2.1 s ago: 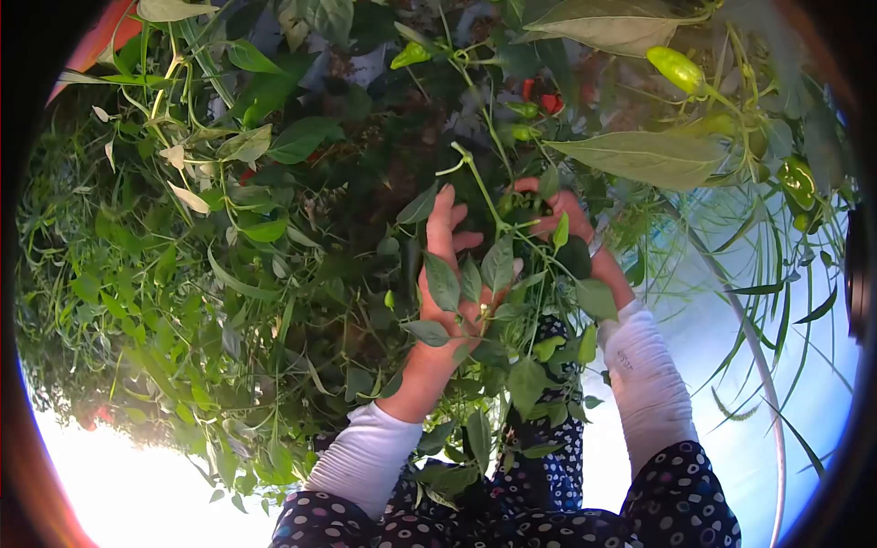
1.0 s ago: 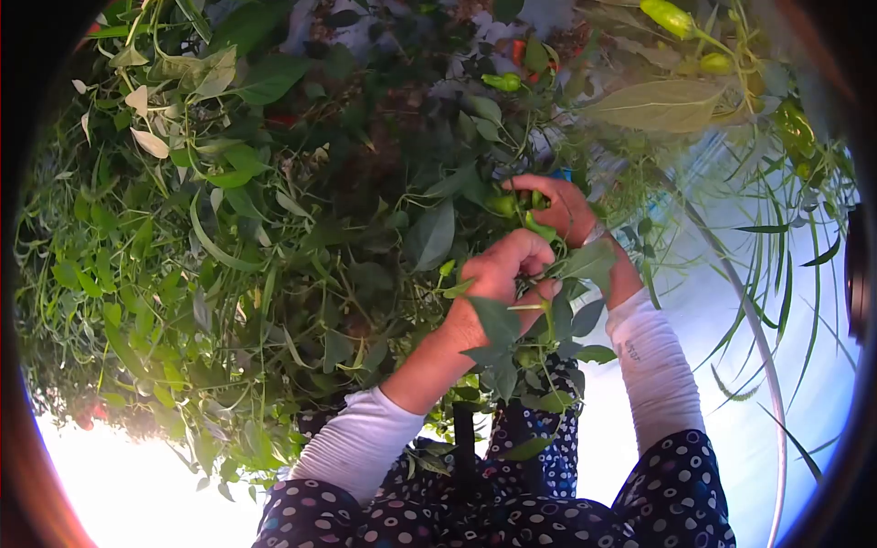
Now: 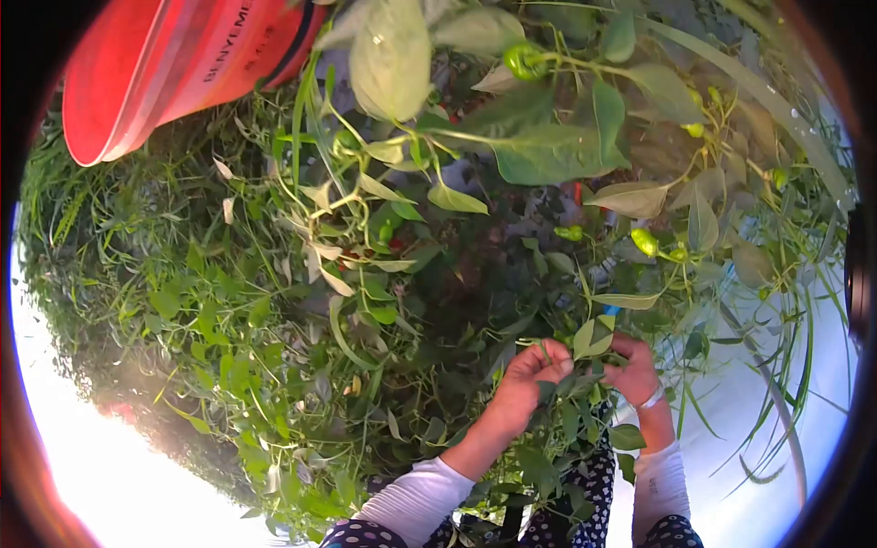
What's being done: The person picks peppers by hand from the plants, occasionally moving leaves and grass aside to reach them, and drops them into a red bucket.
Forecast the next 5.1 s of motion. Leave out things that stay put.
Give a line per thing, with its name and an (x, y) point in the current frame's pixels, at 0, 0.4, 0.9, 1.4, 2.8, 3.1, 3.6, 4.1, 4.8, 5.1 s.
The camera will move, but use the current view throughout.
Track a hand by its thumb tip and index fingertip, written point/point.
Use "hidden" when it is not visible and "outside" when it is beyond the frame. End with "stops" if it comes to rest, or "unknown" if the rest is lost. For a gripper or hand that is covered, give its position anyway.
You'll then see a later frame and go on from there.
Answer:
handful of green peppers: (603, 357) (635, 385) (561, 430) hidden hidden hidden hidden hidden hidden hidden
leafy pepper plant branch: (569, 377) (554, 390) (520, 402) (482, 416) (522, 449) (514, 448) (521, 378) (525, 373) (482, 352) (473, 352)
left hand: (566, 364)/(565, 361) (558, 357)/(560, 355) (503, 339)/(502, 350) (486, 334)/(494, 327) (568, 449)/(556, 441) (566, 447)/(555, 440) (534, 353)/(524, 344) (540, 378)/(545, 349) (470, 335)/(496, 317) (451, 321)/(469, 312)
right hand: (593, 371)/(596, 351) (610, 413)/(616, 386) (639, 292)/(650, 276) unknown

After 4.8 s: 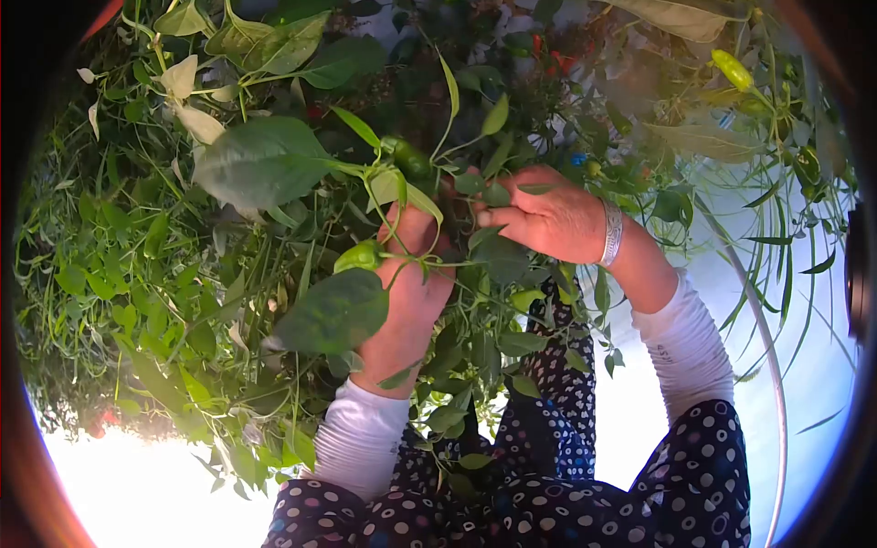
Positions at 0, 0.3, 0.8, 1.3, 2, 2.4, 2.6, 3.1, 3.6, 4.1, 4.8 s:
handful of green peppers: (406, 156) (411, 155) (420, 154) (440, 154) hidden hidden hidden (557, 131) (554, 264) (593, 266) (539, 171)
leafy pepper plant branch: (438, 226) (424, 227) (435, 221) (421, 220) (425, 208) (433, 202) (419, 200) (463, 185) (486, 198) (508, 220) (488, 227)
left hand: (421, 202)/(453, 175) (390, 190)/(412, 175) (425, 192)/(428, 184) (399, 193)/(422, 188) (422, 209)/(426, 184) (434, 203)/(436, 180) (425, 203)/(429, 180) (473, 194)/(442, 148) (505, 203)/(513, 206) (510, 205)/(524, 211) (463, 194)/(493, 205)
right hand: (491, 242)/(482, 220) (477, 194)/(467, 185) (475, 124)/(462, 119) (408, 181)/(422, 172) (455, 73)/(461, 80) (489, 14)/(498, 28) (452, 40)/(470, 45) (535, 143)/(538, 107) (533, 270)/(550, 239) (607, 269)/(586, 241) (517, 169)/(525, 156)

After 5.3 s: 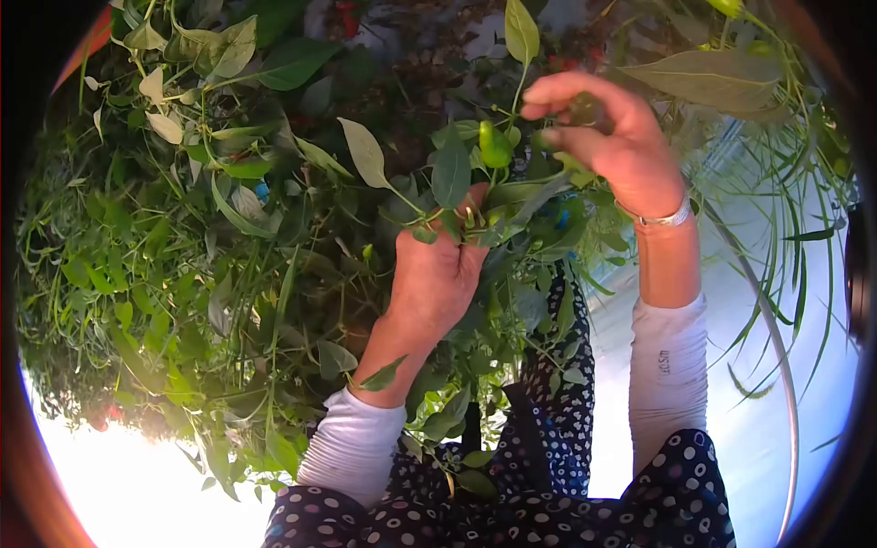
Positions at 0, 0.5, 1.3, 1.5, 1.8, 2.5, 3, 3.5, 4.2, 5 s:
handful of green peppers: (581, 112) (535, 92) (514, 46) (517, 49) (512, 70) (543, 207) (534, 197) (535, 199) (572, 201) (624, 216)
leafy pepper plant branch: (473, 212) (441, 205) (396, 200) (391, 200) (389, 198) (396, 196) (370, 198) (349, 198) (367, 199) (386, 196)
left hand: (490, 218)/(489, 195) (456, 199)/(473, 205) (379, 185)/(406, 195) (377, 183)/(402, 191) (375, 182)/(398, 188) (379, 181)/(404, 184) (353, 182)/(378, 178) (334, 180)/(359, 173) (347, 176)/(373, 171) (365, 170)/(394, 167)
right hand: (565, 121)/(544, 85) (506, 99)/(516, 91) (510, 53)/(522, 46) (520, 71)/(523, 67) (513, 85)/(507, 77) (551, 224)/(539, 201) (540, 224)/(526, 199) (543, 223)/(536, 197) (570, 225)/(567, 205) (601, 227)/(607, 196)

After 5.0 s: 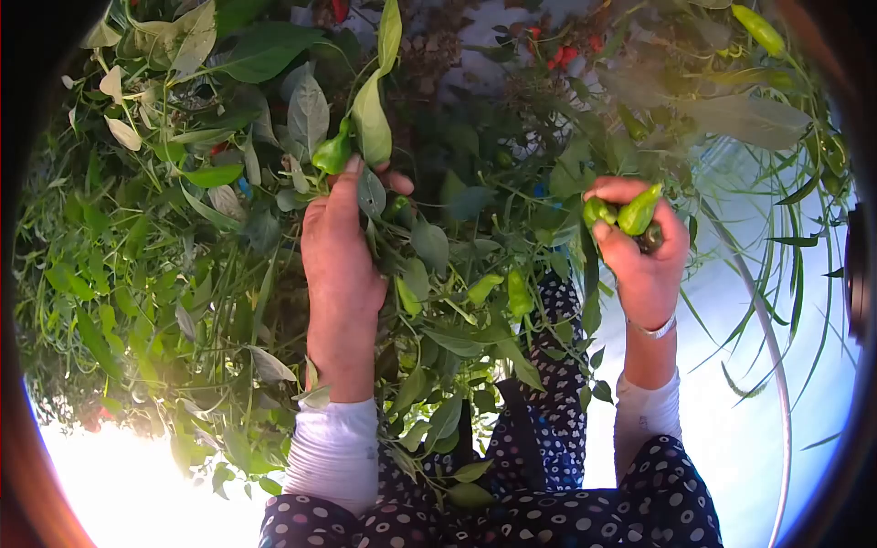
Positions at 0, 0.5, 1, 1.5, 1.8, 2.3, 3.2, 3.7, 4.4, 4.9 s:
handful of green peppers: (628, 216) (547, 206) hidden hidden hidden hidden hidden hidden hidden hidden
handful of green peppers: hidden hidden hidden hidden (354, 197) hidden hidden (510, 205) (601, 221) (650, 233)
leafy pepper plant branch: (370, 192) (443, 205) (373, 156) (336, 181) (392, 225) (418, 215) (456, 210) (437, 236) (332, 216) (297, 193)
left hand: (347, 164)/(379, 160) (453, 199)/(457, 166) (389, 176)/(404, 166) (340, 169)/(388, 154) (411, 204)/(426, 203) (397, 171)/(440, 175) (460, 199)/(466, 195) (451, 218)/(462, 195) (298, 181)/(331, 195) (267, 169)/(300, 178)
right hand: (603, 227)/(609, 194) (543, 212)/(527, 170) unknown

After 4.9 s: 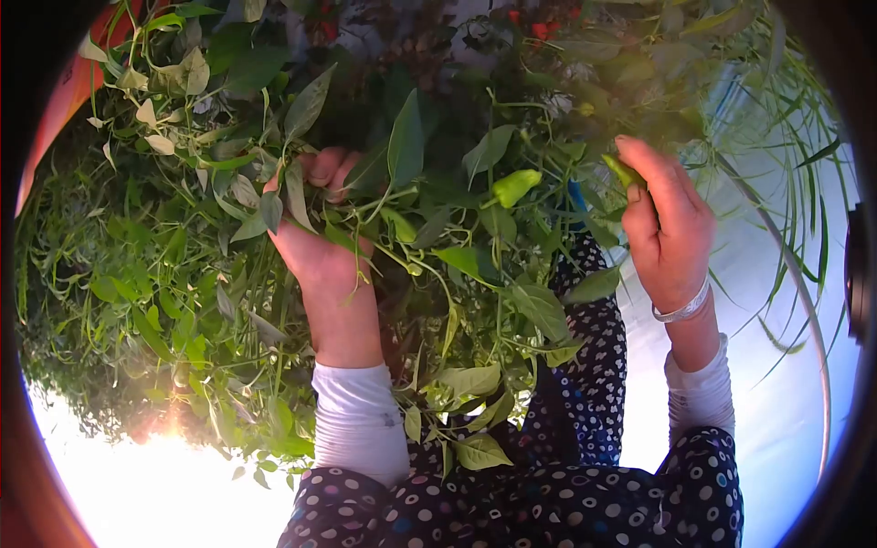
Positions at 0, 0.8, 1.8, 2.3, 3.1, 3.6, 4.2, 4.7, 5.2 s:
handful of green peppers: (625, 174) hidden (496, 305) (648, 434) hidden hidden hidden hidden hidden
leafy pepper plant branch: (302, 185) (305, 174) (326, 174) (375, 209) hidden hidden hidden hidden hidden
left hand: (276, 170)/(303, 173) (282, 166)/(301, 169) (290, 157)/(317, 172) (344, 224)/(352, 199) unknown
right hand: (640, 191)/(628, 142) (558, 310)/(538, 291) (483, 327)/(479, 302) (640, 429)/(616, 418) unknown

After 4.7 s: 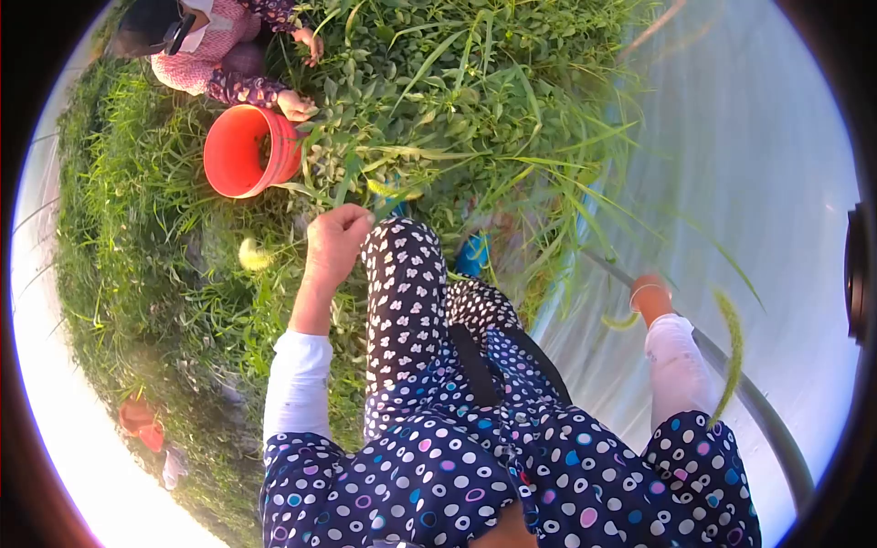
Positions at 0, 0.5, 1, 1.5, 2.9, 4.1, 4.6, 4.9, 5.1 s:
long foxtail grass stalk: (255, 255) (294, 283) hidden hidden hidden hidden hidden hidden hidden
leafy pepper plant branch: hidden hidden hidden (459, 104) (477, 177) (471, 167) (472, 169) stops
left hand: (367, 220)/(367, 220) (334, 276)/(336, 275) (235, 148)/(247, 158) (447, 118)/(453, 117) (460, 173)/(464, 176) (478, 158)/(486, 160) (481, 157)/(488, 156) (483, 160)/(490, 162) (483, 161)/(491, 164)
right hand: (638, 305)/(640, 295) (635, 305)/(641, 300) (359, 99)/(354, 96) (531, 147)/(535, 121) (481, 170)/(496, 157) (502, 181)/(492, 171) (493, 209)/(487, 196) (501, 185)/(498, 177) (497, 190)/(493, 183)

